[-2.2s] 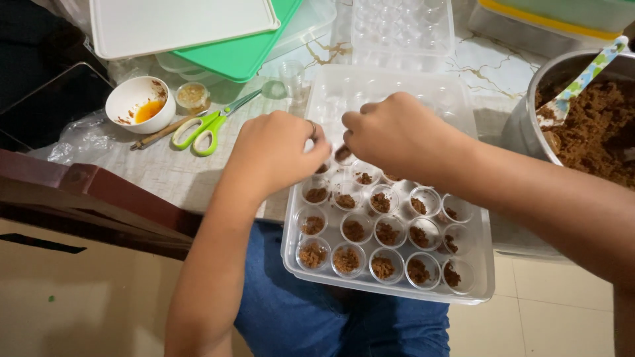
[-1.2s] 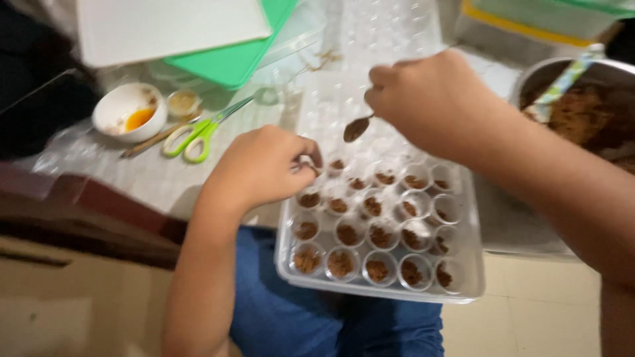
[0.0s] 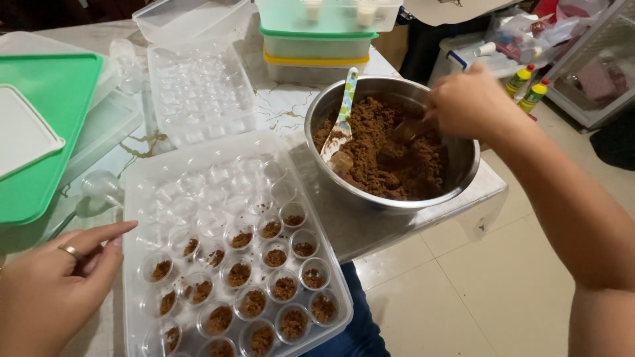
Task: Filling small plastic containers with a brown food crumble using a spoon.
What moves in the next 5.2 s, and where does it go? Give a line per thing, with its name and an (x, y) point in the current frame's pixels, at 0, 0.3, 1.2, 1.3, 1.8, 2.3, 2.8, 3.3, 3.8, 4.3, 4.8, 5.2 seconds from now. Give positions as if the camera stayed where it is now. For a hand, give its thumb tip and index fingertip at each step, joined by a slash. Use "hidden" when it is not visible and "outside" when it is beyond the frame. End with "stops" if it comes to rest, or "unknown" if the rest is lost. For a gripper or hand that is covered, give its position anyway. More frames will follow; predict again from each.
right hand: (438, 118)/(434, 112) (439, 126)/(448, 130) (424, 116)/(431, 116) (419, 128)/(426, 130) (436, 140)/(430, 128) (414, 144)/(415, 141) (415, 129)/(419, 124) (438, 125)/(434, 120) (426, 134)/(427, 130) (443, 120)/(437, 115) (426, 129)/(422, 125) (427, 129)/(422, 126)

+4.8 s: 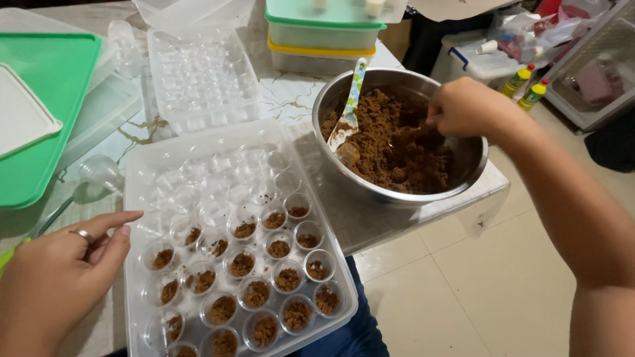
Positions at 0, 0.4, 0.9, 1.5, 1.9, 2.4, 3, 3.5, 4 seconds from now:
small metal spoon: (417, 131) (411, 130) (401, 132) (295, 152) (285, 168) (320, 133) (382, 120) (426, 111) (424, 113)
left hand: (126, 232)/(131, 215) (123, 236)/(129, 218) (126, 239)/(132, 218) (125, 240)/(136, 226) (129, 239)/(141, 227) (128, 241)/(140, 223) (129, 243)/(136, 225) (136, 240)/(139, 224) (137, 241)/(140, 225)
right hand: (430, 126)/(427, 123) (431, 126)/(426, 124) (414, 132)/(415, 128) (317, 135)/(321, 134) (305, 151)/(310, 151) (357, 115)/(362, 111) (421, 141)/(425, 135) (448, 110)/(448, 101) (442, 109)/(444, 100)

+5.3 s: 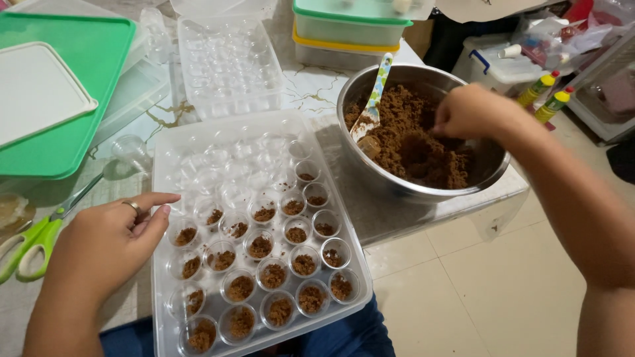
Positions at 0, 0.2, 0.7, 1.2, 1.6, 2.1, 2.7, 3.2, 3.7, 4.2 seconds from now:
small metal spoon: (427, 134) (436, 131) (405, 143) (431, 135) (380, 133) (298, 159) (290, 162) (385, 95) (413, 146) (424, 146)
right hand: (439, 134)/(438, 129) (455, 127)/(455, 121) (419, 139)/(417, 133) (439, 136)/(437, 138) (393, 129)/(401, 127) (321, 143)/(323, 137) (311, 146)/(312, 143) (416, 94)/(413, 86) (421, 146)/(422, 142) (447, 139)/(440, 136)

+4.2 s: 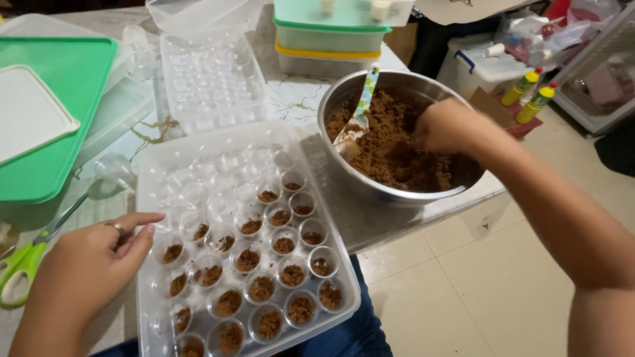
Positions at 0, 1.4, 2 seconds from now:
small metal spoon: (409, 148) (268, 163) (205, 195)
left hand: (154, 231)/(153, 218) (143, 225)/(151, 212) (141, 223)/(151, 211)
right hand: (430, 141)/(423, 138) (288, 147)/(290, 144) (239, 194)/(236, 182)

